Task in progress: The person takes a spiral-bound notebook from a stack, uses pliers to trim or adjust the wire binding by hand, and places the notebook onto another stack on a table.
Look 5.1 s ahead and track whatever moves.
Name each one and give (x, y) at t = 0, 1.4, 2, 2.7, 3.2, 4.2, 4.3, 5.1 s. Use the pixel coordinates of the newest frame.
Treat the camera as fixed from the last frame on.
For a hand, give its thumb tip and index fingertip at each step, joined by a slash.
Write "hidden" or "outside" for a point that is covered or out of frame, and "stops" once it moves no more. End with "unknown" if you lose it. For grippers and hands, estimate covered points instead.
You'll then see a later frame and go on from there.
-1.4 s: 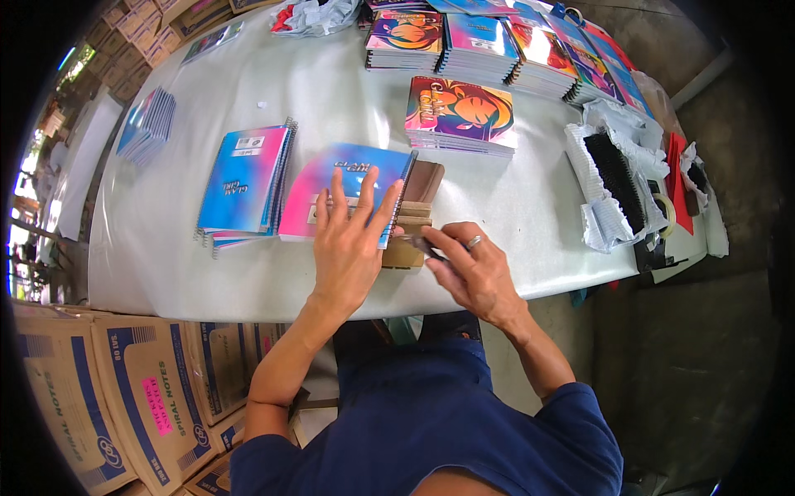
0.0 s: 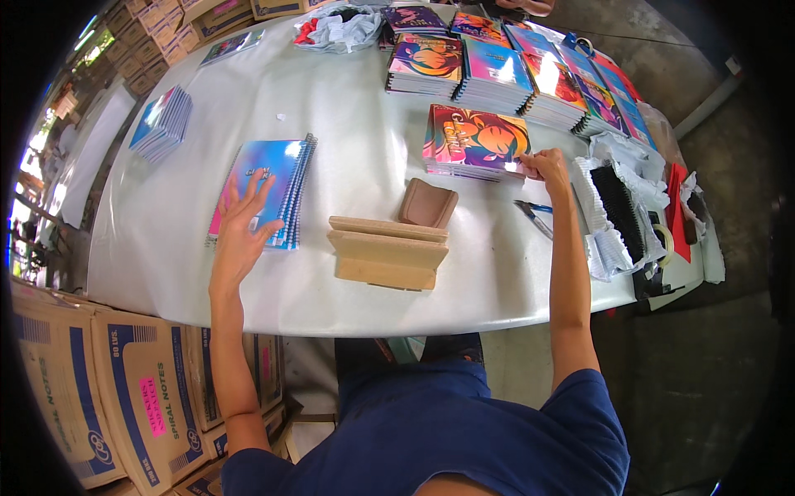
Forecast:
Glam Girl spiral notebook: (477, 136) (391, 232) (392, 230) (358, 228) (368, 228) (454, 236) (454, 236) (391, 231)
black spiral wire coil: hidden hidden hidden (521, 205) (593, 231) (523, 213) (524, 216) (516, 237)
left hand: (282, 227)/(272, 178) (308, 244)/(291, 199) (289, 230)/(257, 193) (471, 247)/(485, 168) (504, 232)/(532, 178) (485, 215)/(475, 145) (483, 222)/(475, 148) (477, 246)/(479, 202)
right hand: (519, 154)/(529, 165) (576, 184)/(570, 173) (599, 185)/(600, 182) (524, 208)/(520, 202) (626, 231)/(637, 209) (514, 221)/(509, 199) (514, 226)/(509, 205) (500, 241)/(493, 228)

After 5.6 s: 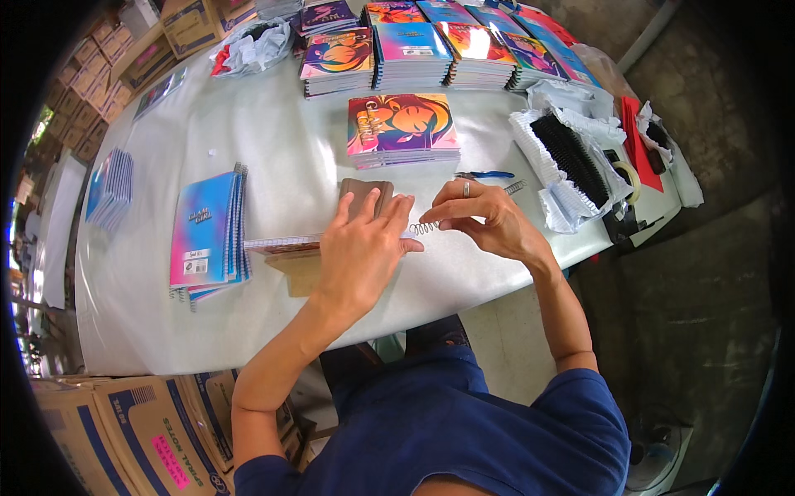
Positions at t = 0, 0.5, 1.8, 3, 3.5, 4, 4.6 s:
blue-handled pliers: (484, 177) (484, 177) (484, 177) (486, 182) (491, 237) (423, 268) (478, 166)
black spiral wire coil: (468, 211) (478, 214) (466, 223) (466, 212) (448, 215) (443, 217) (460, 217)
left hand: (410, 248)/(409, 197) (401, 244)/(407, 200) (403, 233)/(401, 189) (413, 234)/(423, 189) (412, 229)/(419, 180) (386, 230)/(418, 183) (411, 241)/(414, 190)
right hand: (441, 226)/(423, 216) (448, 243)/(426, 238) (442, 233)/(423, 222) (493, 191)/(498, 172) (520, 214)/(470, 239) (452, 233)/(409, 294) (465, 171)/(480, 169)

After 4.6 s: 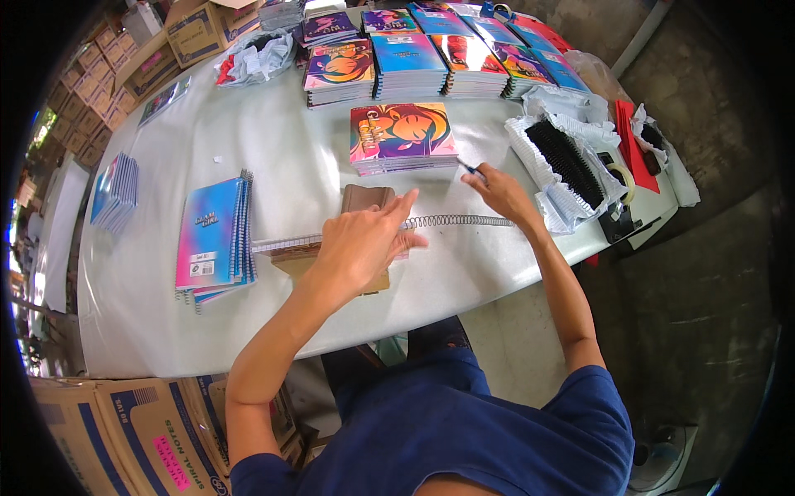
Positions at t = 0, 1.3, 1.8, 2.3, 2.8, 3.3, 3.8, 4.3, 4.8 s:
Glam Girl spiral notebook: (316, 244) (325, 246) (326, 244) (319, 247) (314, 249) (304, 249) (305, 245) (302, 247) (213, 237)
blue-handled pliers: (473, 171) (460, 221) stops
brown rubber pad: (366, 197) (424, 205) (397, 212) (359, 218) (339, 218) (318, 216) (305, 205) (277, 224) (366, 206)
black spiral wire coil: (457, 219) (439, 223) (419, 227) (425, 221) (398, 225) (373, 229) (344, 229) (325, 232) (257, 177)
left hand: (410, 243)/(412, 195) (391, 243)/(366, 168) (375, 245)/(345, 170) (353, 247)/(320, 176) (336, 247)/(290, 176) (306, 252)/(246, 189) (285, 245)/(223, 216) (278, 243)/(215, 218) (160, 203)/(180, 171)
right hand: (461, 177)/(476, 175) (434, 206)/(411, 201) (418, 196)/(387, 201) (376, 210)/(364, 211) (355, 213)/(351, 210) (329, 206)/(326, 214) (311, 209)/(313, 216) (291, 210)/(292, 215) (413, 218)/(410, 182)

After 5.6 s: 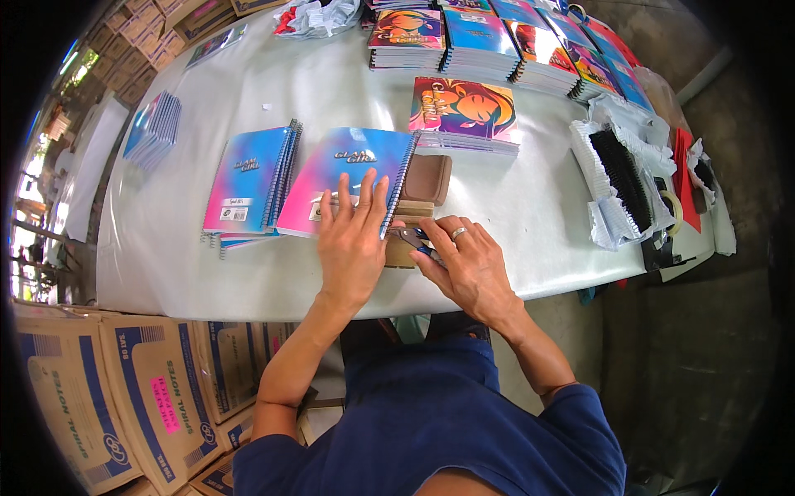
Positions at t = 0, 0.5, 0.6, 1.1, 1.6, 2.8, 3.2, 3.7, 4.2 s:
Glam Girl spiral notebook: (348, 181) (342, 180) (336, 173) (228, 135) (219, 164) (242, 175) stops
Glam Girl spiral notebook: (463, 108) (463, 108) (463, 108) (463, 108) (463, 108) (421, 172) (406, 184) (404, 182) (409, 193)
blue-handled pliers: (421, 243) (391, 244) (417, 215) (538, 188) stops
black spiral wire coil: (401, 184) (393, 182) (355, 149) (210, 111) hidden hidden hidden hidden hidden
left hand: (373, 226)/(383, 174) (366, 212)/(371, 167) (332, 185)/(327, 139) (171, 172)/(170, 135) (195, 146)/(200, 131) (337, 164)/(350, 149) (325, 185)/(346, 154) (318, 180)/(343, 154) (333, 201)/(341, 166)
right hand: (418, 256)/(423, 220) (408, 255)/(416, 255) (432, 219)/(434, 221) (441, 159)/(465, 101) (268, 183)/(237, 162) (467, 207)/(479, 179) (460, 216)/(468, 193) (460, 205)/(464, 189) (451, 225)/(452, 208)

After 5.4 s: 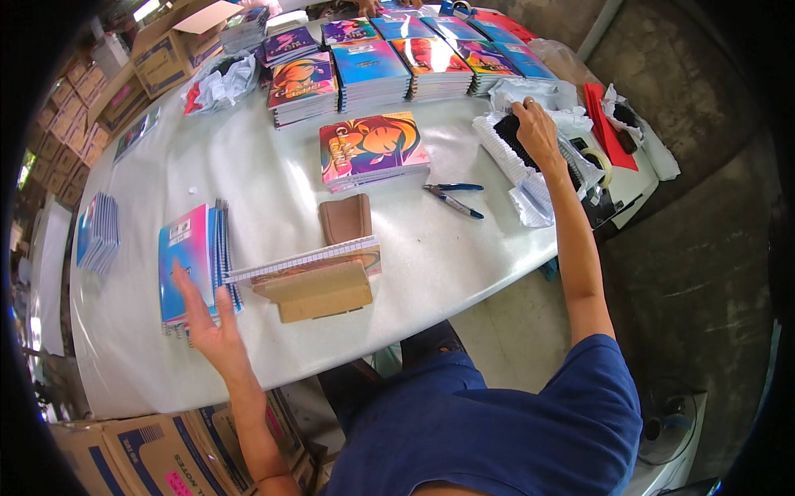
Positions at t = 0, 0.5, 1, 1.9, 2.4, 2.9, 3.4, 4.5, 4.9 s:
Glam Girl spiral notebook: (304, 262) (281, 272) (298, 278) (302, 268) (305, 268) (313, 265) (311, 264) (311, 263) (263, 254)
brown rubber pad: (345, 218) (345, 218) (345, 218) (348, 231) (334, 232) (326, 222) (307, 228) (297, 224) (352, 222)
black spiral wire coil: hidden (425, 225) (406, 255) (404, 236) (381, 241) (366, 240) (338, 249) (301, 258) (250, 257)
left hand: (226, 286)/(181, 261) (369, 253)/(359, 209) (389, 269)/(382, 224) (353, 261)/(316, 189) (336, 265)/(295, 196) (316, 268)/(274, 202) (293, 273)/(243, 213) (251, 270)/(246, 234) (228, 299)/(214, 244)
right hand: (516, 117)/(511, 112) (392, 234)/(385, 224) (408, 249)/(399, 248) (382, 222)/(361, 222) (358, 222)/(350, 228) (348, 194)/(339, 213) (307, 213)/(309, 227) (301, 222)/(311, 219) (443, 205)/(445, 177)

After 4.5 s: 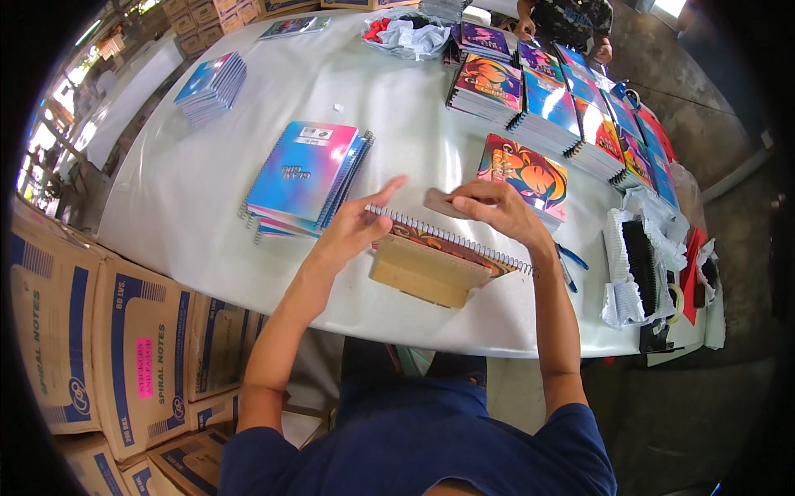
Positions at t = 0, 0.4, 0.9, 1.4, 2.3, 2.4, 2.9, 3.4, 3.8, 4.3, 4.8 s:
Glam Girl spiral notebook: (441, 244) (442, 215) (427, 215) (399, 177) (308, 166) stops
Glam Girl spiral notebook: (524, 172) (524, 172) (524, 172) (524, 172) (535, 171) (528, 173) (439, 243) (443, 241) (442, 243) (410, 233) (406, 234)
blue-handled pliers: (566, 260) (559, 251) (489, 301) (535, 256) (562, 258) stops
brown rubber pad: (447, 203) (482, 230) stops
black spiral wire coil: (450, 237) (455, 214) (478, 234) (426, 149) (359, 174) stops
left hand: (393, 217)/(395, 180) (394, 233)/(408, 175) (437, 268)/(463, 228) (372, 184)/(405, 137) (412, 182)/(397, 129) (440, 167)/(423, 123) (399, 235)/(388, 180) (361, 226)/(341, 174) (365, 208)/(330, 154) (493, 269)/(519, 232) (497, 271)/(518, 233)
right hand: (454, 205)/(456, 206) (548, 262)/(564, 241) (466, 312)/(476, 281) (527, 262)/(523, 246) (573, 200)/(583, 205) (567, 216)/(580, 228) (482, 286)/(484, 263) (621, 242)/(630, 240) (644, 224)/(643, 217) (530, 269)/(529, 257) (532, 271)/(529, 263)

